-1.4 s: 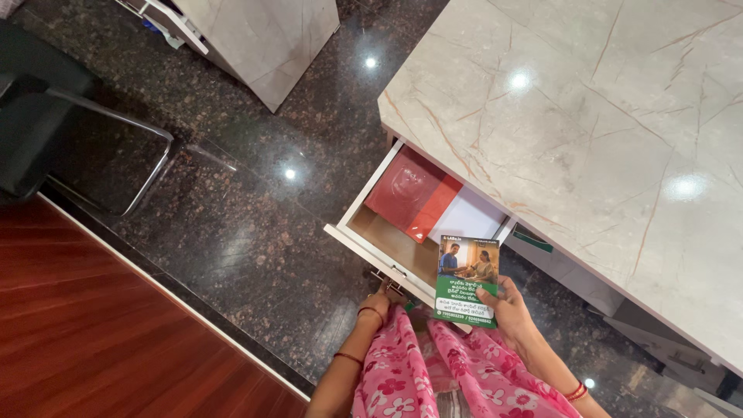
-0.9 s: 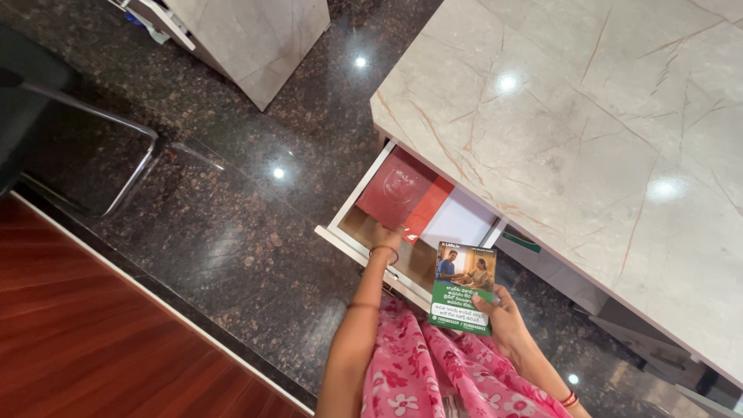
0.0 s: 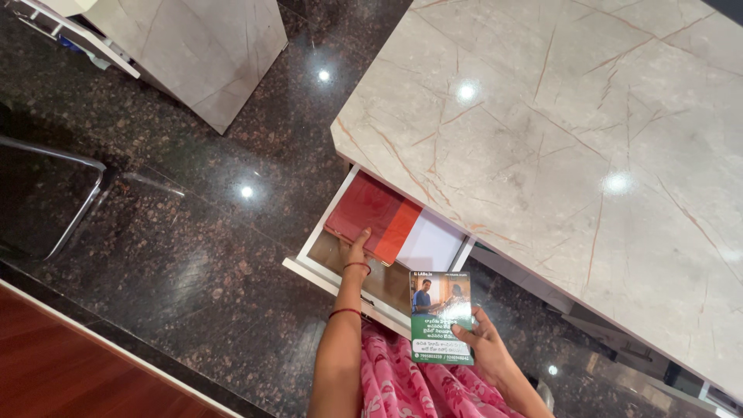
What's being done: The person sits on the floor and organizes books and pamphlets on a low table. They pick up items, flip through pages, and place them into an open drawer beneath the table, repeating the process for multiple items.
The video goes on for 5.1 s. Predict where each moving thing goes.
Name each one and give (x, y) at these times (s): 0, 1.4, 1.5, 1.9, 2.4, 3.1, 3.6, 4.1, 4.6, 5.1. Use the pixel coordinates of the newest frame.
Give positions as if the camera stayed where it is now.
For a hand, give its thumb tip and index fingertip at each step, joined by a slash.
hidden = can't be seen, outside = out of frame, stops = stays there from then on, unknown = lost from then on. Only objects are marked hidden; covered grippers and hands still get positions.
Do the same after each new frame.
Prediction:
red book with orange spine: (374, 217) (301, 294) (301, 295) (300, 290) (301, 289) (296, 287) stops
green pamphlets with photo cover: (441, 317) (369, 208) (367, 206) (362, 207) (360, 204) (354, 203) (354, 205) (355, 206) (353, 205) (379, 181)
left hand: (369, 229)/(352, 220) (298, 343)/(283, 331) (298, 343)/(282, 331) (296, 342)/(283, 327) (296, 340)/(280, 326) (292, 337)/(276, 325) stops
right hand: (455, 326)/(457, 311) (374, 205)/(373, 187) (378, 203)/(379, 184) (374, 207)/(378, 186) (356, 234)/(373, 187) (353, 232)/(372, 187) (353, 231)/(377, 190) (357, 231)/(377, 188) (352, 231)/(374, 188) (380, 201)/(394, 172)

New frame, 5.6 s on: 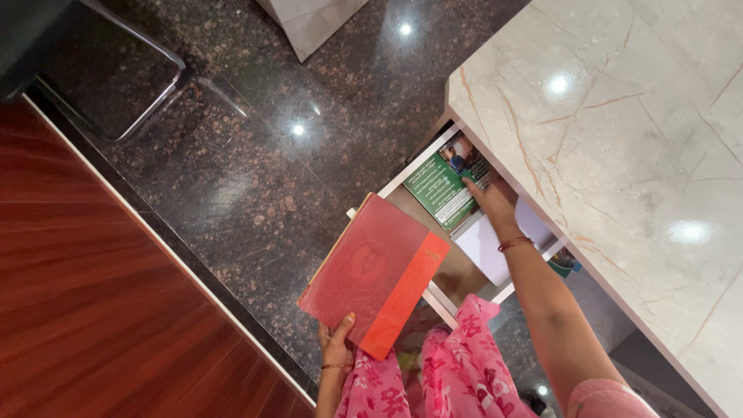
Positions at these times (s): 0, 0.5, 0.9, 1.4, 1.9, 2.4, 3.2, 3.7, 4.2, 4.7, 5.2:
right hand: (460, 186)/(481, 166) (463, 180)/(471, 166) (419, 214)/(441, 182) (414, 199)/(437, 176) (427, 197)/(460, 173) (446, 184)/(462, 158) (456, 175)/(471, 140) (460, 172)/(470, 155) (461, 175)/(468, 151) (473, 181)/(469, 160) (454, 187)/(453, 167)

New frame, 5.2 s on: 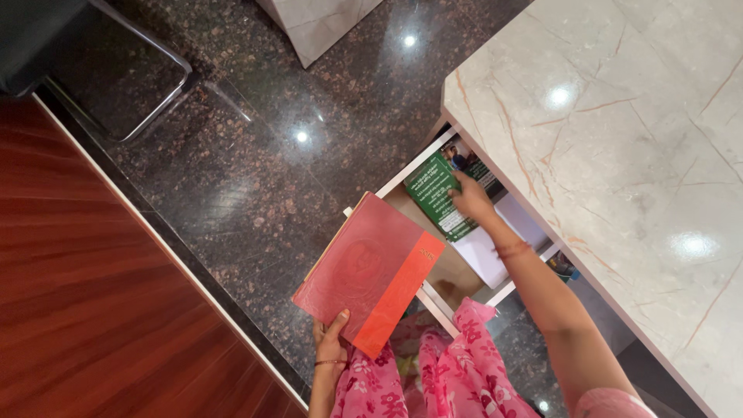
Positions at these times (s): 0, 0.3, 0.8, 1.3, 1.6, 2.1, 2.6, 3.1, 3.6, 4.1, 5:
red book with orange spine: (368, 274) (368, 273) (370, 271) (369, 271) (369, 271) (370, 270) (371, 270) (369, 272) (374, 274) (451, 211) (443, 193)
green pamphlet with white text: (442, 196) (440, 187) (448, 185) (447, 182) (450, 180) (460, 173) (460, 173) (460, 173) (460, 173) (460, 173) hidden
left hand: (345, 315)/(328, 297) (347, 313)/(329, 294) (349, 309)/(333, 292) (347, 308)/(331, 290) (347, 308)/(331, 290) (349, 307)/(334, 292) (350, 308)/(335, 291) (347, 311)/(332, 295) (356, 315)/(338, 294) (424, 222)/(412, 209) (426, 234)/(412, 200)
right hand: (450, 192)/(450, 172) (451, 179)/(456, 158) (458, 218)/(479, 202) (444, 206)/(479, 193) (429, 212)/(470, 198) (430, 212)/(457, 178) (412, 201)/(432, 166) (426, 196)/(439, 180) (428, 270)/(424, 258) (505, 217)/(505, 215) (498, 188)/(506, 178)

